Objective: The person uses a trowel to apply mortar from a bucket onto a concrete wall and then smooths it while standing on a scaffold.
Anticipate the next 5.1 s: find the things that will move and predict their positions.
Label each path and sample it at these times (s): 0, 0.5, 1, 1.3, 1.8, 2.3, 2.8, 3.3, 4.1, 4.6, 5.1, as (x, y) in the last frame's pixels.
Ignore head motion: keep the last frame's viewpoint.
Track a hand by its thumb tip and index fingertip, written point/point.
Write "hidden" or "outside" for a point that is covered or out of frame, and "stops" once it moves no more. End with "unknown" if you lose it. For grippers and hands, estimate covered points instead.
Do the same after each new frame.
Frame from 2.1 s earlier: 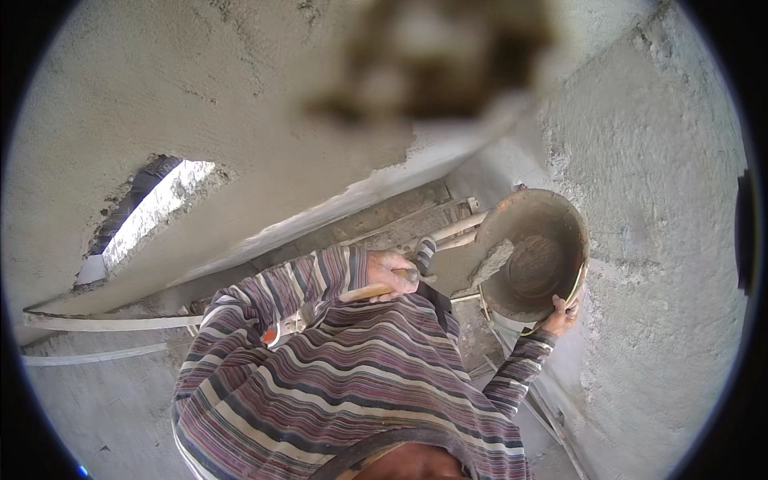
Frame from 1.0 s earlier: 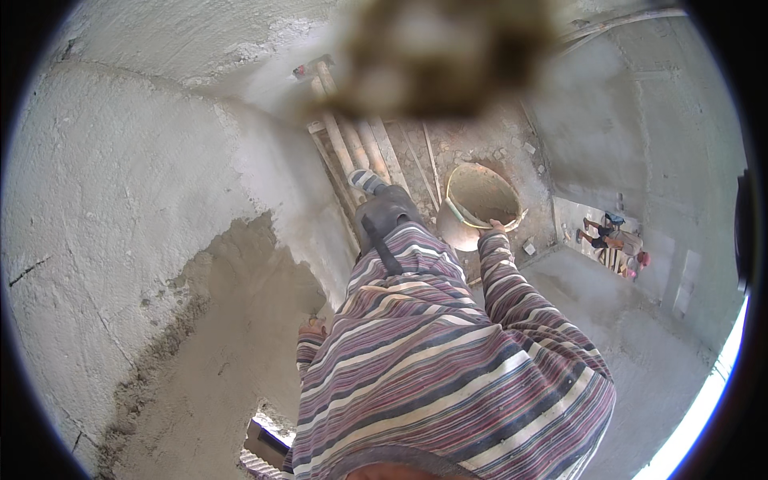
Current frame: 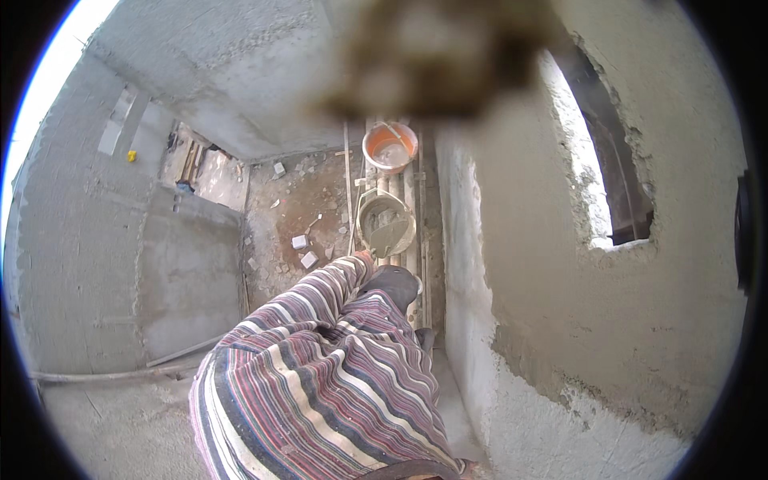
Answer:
steel trowel with wooden handle: (384, 240) (326, 311) (340, 265) (359, 250) (361, 246) (371, 281) (369, 276) (367, 275) (366, 271) (370, 304) (361, 336)
orange mortar-filled bucket with green handle grip: (386, 223) (386, 223) (386, 223) (388, 223) (389, 227) (399, 261) (405, 260) (405, 264) (401, 264) (393, 330) (393, 330)
left hand: (369, 271)/(369, 266) (332, 330)/(323, 329) (361, 284)/(362, 285) (374, 249)/(373, 256) (374, 247)/(374, 251) (386, 284)/(385, 289) (382, 277)/(383, 281) (379, 275)/(380, 278) (385, 278)/(382, 279) (381, 326)/(383, 323) (367, 342)/(355, 336)
right hand: (472, 437)/(475, 441) (467, 399)/(468, 397) (444, 398)/(450, 395) (436, 392)/(445, 386) (515, 462)/(526, 475) outside outside outside (552, 460)/(564, 468) (556, 454)/(572, 459) unknown

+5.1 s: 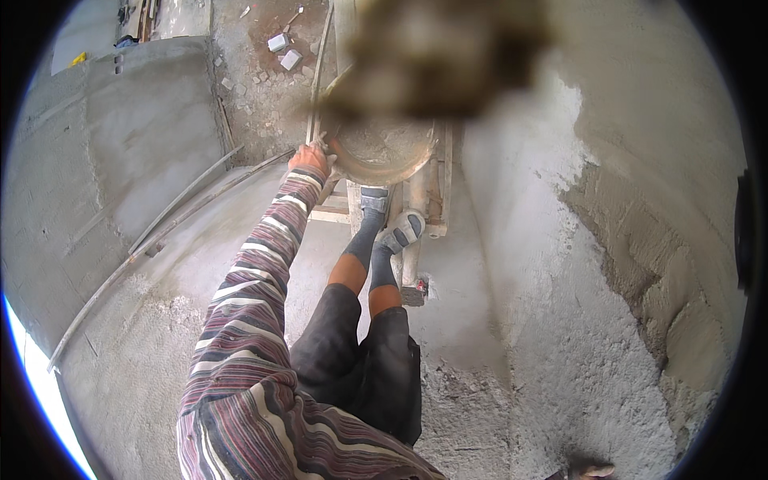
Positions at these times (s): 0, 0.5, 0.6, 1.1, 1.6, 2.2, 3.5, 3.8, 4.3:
steel trowel with wooden handle: (325, 150) (373, 132) (365, 139) (368, 137) (385, 150) (379, 126) (384, 146) (386, 151) (394, 140)
left hand: (335, 160)/(314, 150) (364, 140)/(362, 130) (348, 156)/(345, 147) (355, 154)/(352, 146) (402, 172)/(394, 175) (385, 169)/(375, 165) (388, 172)/(381, 166) (378, 180)/(374, 179) (388, 175)/(385, 170)

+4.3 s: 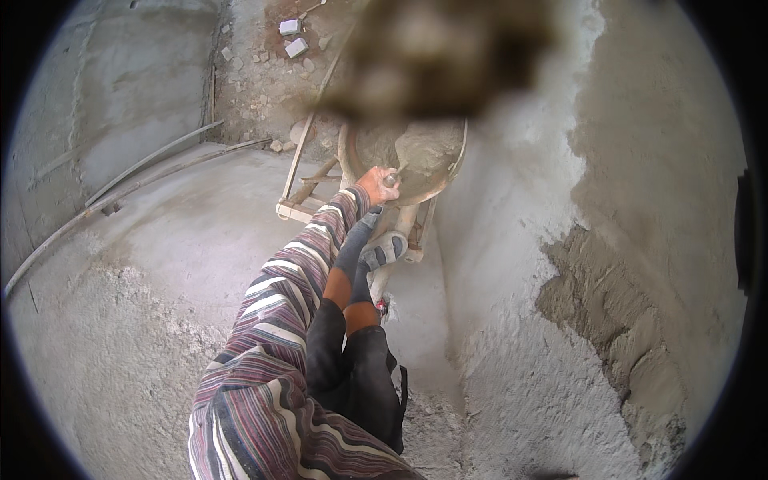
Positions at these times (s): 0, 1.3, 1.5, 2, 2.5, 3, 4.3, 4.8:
steel trowel with wooden handle: (410, 160) hidden hidden (394, 164) (404, 167) (448, 248) (560, 354) (520, 287)
left hand: (397, 193)/(393, 187) (371, 139)/(365, 132) (388, 135)/(386, 127) (401, 197)/(398, 195) (392, 199)/(387, 194) (465, 283)/(455, 275) (535, 399)/(537, 393) (512, 318)/(505, 310)

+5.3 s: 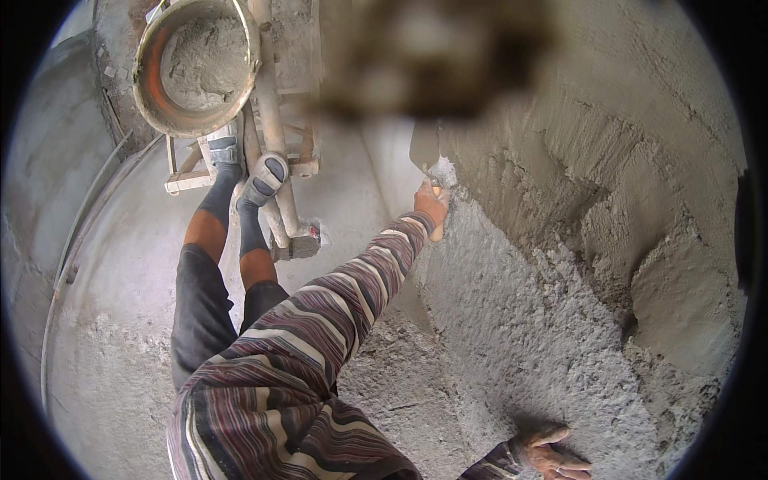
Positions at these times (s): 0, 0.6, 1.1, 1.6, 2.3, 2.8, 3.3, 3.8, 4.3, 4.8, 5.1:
steel trowel with wooden handle: (427, 163) (477, 225) (420, 136) (473, 224) (468, 270) (301, 149) (209, 90) (207, 88) (141, 148) (513, 363) (456, 202)
left hand: (444, 192)/(432, 187) (473, 288)/(469, 280) (432, 169)/(427, 164) (473, 287)/(470, 276) (455, 326)/(451, 310) (155, 101)/(153, 98) (219, 102)/(217, 107) (213, 123)/(210, 121) (175, 206)/(174, 200) (482, 408)/(479, 392) (467, 254)/(453, 236)
right hand: (570, 427)/(592, 467) (565, 426)/(588, 460) (565, 425)/(589, 459) (560, 424)/(587, 459) (563, 418)/(593, 450) (571, 419)/(595, 449) unknown

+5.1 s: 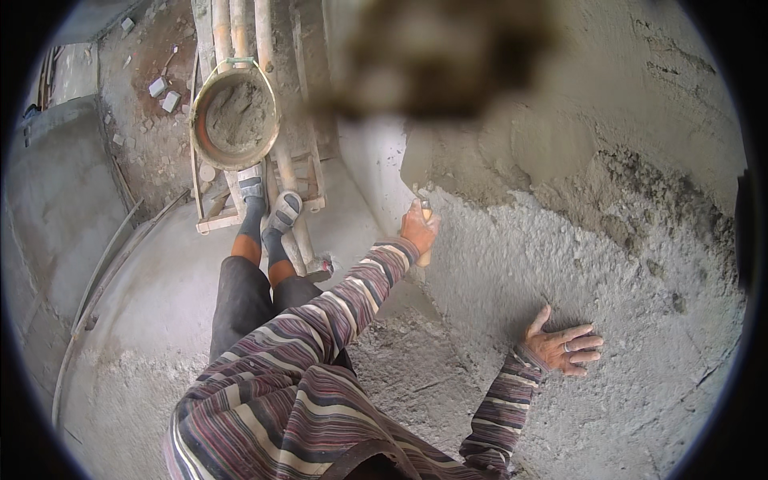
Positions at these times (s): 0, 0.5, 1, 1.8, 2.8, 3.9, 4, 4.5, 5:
steel trowel with wooden handle: (418, 182) (471, 208) (285, 187) hidden (237, 137) (417, 167) (425, 174) (451, 204) (290, 209)
left hand: (434, 215)/(422, 207) (483, 259)/(479, 250) (347, 206)/(335, 209) (242, 148)/(237, 146) (242, 167)/(239, 165) (430, 199)/(425, 198) (441, 204)/(437, 202) (468, 240)/(463, 236) (389, 315)/(377, 296)

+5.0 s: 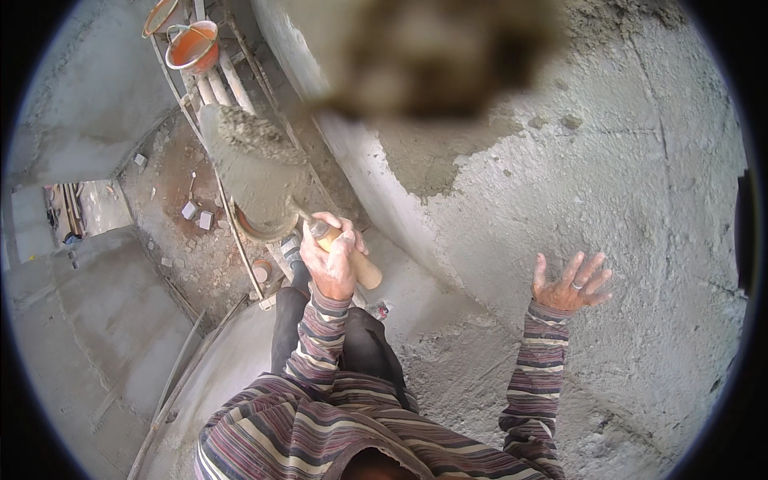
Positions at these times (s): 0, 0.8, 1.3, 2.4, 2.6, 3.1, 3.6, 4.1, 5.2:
steel trowel with wooden handle: (278, 186) (339, 239) (231, 215) (247, 224) (248, 211) (308, 132) (308, 233) (340, 254) (375, 201)
orange mortar-filled bucket with green handle grip: (264, 214) (264, 214) (264, 214) (316, 238) (348, 240) (360, 251) (351, 287) (321, 288) (253, 308)
left hand: (347, 233)/(335, 224) (328, 279)/(319, 264) (240, 239)/(231, 238) (253, 260)/(235, 257) (223, 259)/(215, 235) (334, 164)/(350, 156) (302, 247)/(316, 229) (310, 223)/(328, 215) (371, 143)/(400, 147)
right hand: (540, 254)/(584, 250) (619, 277)/(667, 301) (350, 217)/(363, 209) (352, 259)/(355, 250) (385, 272)/(390, 263) (391, 302)/(398, 302) (352, 319)/(363, 320) (307, 345)/(314, 350) (213, 361)/(213, 364)

